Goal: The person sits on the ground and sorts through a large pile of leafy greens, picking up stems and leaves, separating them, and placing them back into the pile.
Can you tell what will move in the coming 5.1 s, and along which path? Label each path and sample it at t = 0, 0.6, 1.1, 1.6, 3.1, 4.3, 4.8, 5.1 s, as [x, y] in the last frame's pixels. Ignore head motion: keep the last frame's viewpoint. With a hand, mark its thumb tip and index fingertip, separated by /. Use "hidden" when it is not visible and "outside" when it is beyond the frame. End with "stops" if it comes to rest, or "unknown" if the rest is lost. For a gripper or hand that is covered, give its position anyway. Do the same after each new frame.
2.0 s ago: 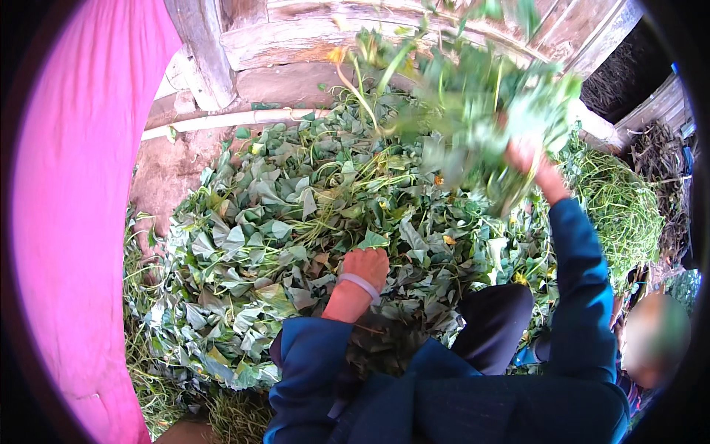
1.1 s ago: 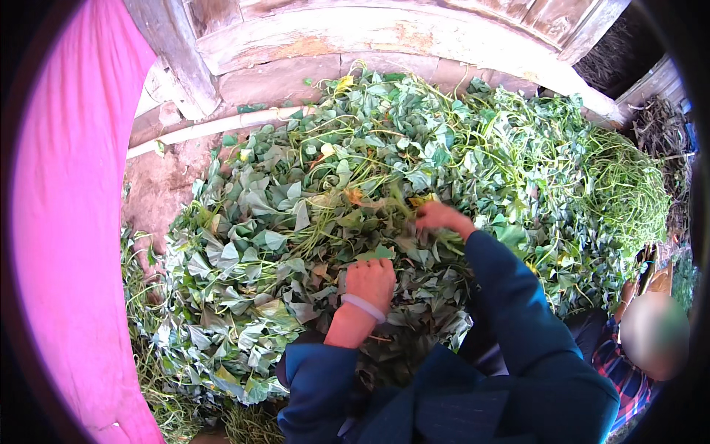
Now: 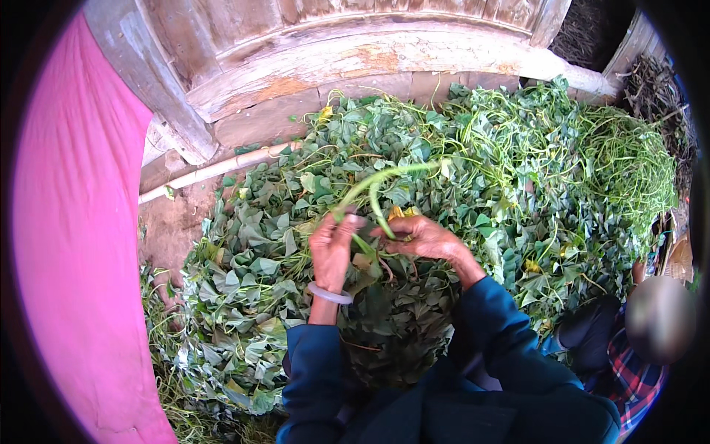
long green vine stem: [372, 181] [423, 202] [360, 178] [356, 198] [375, 217] [352, 209] [390, 169] [369, 181]
bundle of green leaf stalks: hidden hidden hidden [412, 216] [402, 216] [394, 241] [408, 220] [439, 204]
left hand: [349, 219]/[351, 210] [383, 232]/[390, 230] [342, 219]/[346, 214] [393, 236]/[391, 218] [373, 217]/[380, 214] [351, 212]/[353, 199] [389, 235]/[395, 246] [367, 221]/[377, 216]
right hand: [391, 245]/[380, 232] [417, 213]/[405, 206] [438, 192]/[438, 193] [391, 228]/[401, 218] [377, 234]/[381, 221] [377, 257]/[368, 255] [412, 223]/[403, 213] [418, 206]/[412, 206]

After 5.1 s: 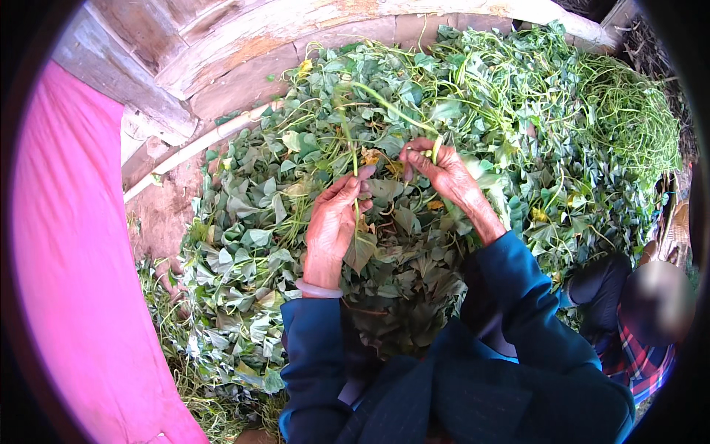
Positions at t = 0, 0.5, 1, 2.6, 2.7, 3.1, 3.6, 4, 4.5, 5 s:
long green vine stem: [349, 133] [316, 155] [333, 151] hidden hidden hidden hidden hidden hidden hidden
bundle of green leaf stalks: [434, 153] [392, 189] [437, 151] hidden [625, 201] [443, 227] [512, 163] [515, 161] [520, 146] [485, 236]
left hand: [352, 179]/[363, 173] [361, 183]/[356, 179] [362, 188]/[364, 184] [297, 188]/[302, 183] [275, 195]/[278, 189] [275, 204]/[280, 195] [298, 200]/[301, 196] [330, 192]/[332, 192] [343, 196]/[345, 196] [328, 206]/[331, 202]
right hand: [410, 156]/[403, 157] [371, 206]/[373, 206] [413, 151]/[411, 161] unknown

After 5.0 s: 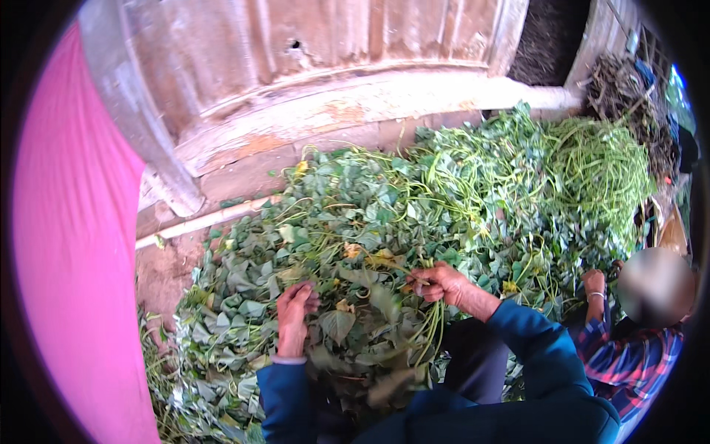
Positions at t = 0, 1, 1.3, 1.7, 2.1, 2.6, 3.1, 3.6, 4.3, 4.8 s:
bundle of green leaf stalks: [433, 305] [360, 322] [349, 296] [305, 295] [288, 292] [298, 295] [295, 298] [281, 297] stops
left hand: [308, 287]/[311, 284] [324, 289]/[335, 284] [339, 284]/[356, 289] [282, 262]/[299, 281] [253, 264]/[270, 276] [264, 262]/[275, 275] [263, 261]/[272, 275] [244, 266]/[252, 277] [241, 265]/[259, 282] [233, 278]/[250, 283]
right hand: [416, 272]/[411, 279] [346, 278]/[344, 286] [332, 265]/[328, 265] [326, 286]/[317, 289] [333, 304]/[330, 299] [352, 262]/[346, 250] [332, 309]/[329, 306] [324, 311]/[319, 314] [363, 258]/[364, 260] [317, 312]/[316, 303]

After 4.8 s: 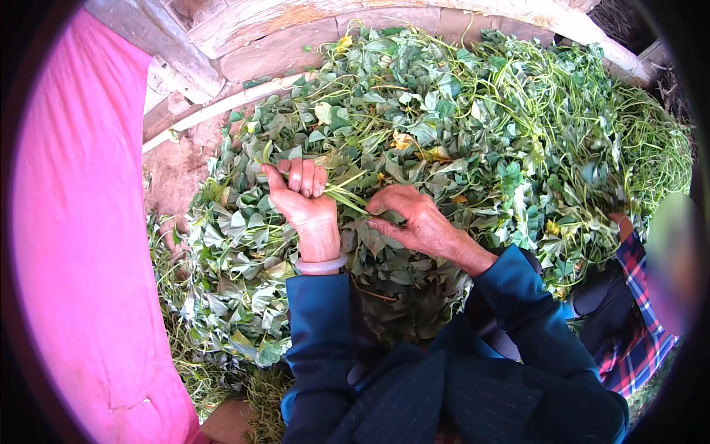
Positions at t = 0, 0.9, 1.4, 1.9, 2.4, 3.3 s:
bundle of green leaf stalks: [326, 189] [316, 187] [324, 184] [354, 166] [439, 175] [520, 158]
left hand: [259, 166]/[283, 174] [253, 165]/[271, 176] [259, 166]/[278, 175] [339, 142]/[368, 172] [455, 195]/[452, 206] [391, 150]/[379, 143]
right hand: [375, 221]/[374, 207] [407, 182]/[403, 173] [381, 212]/[383, 196] [439, 151]/[440, 152] [443, 160]/[415, 178] [528, 136]/[511, 140]

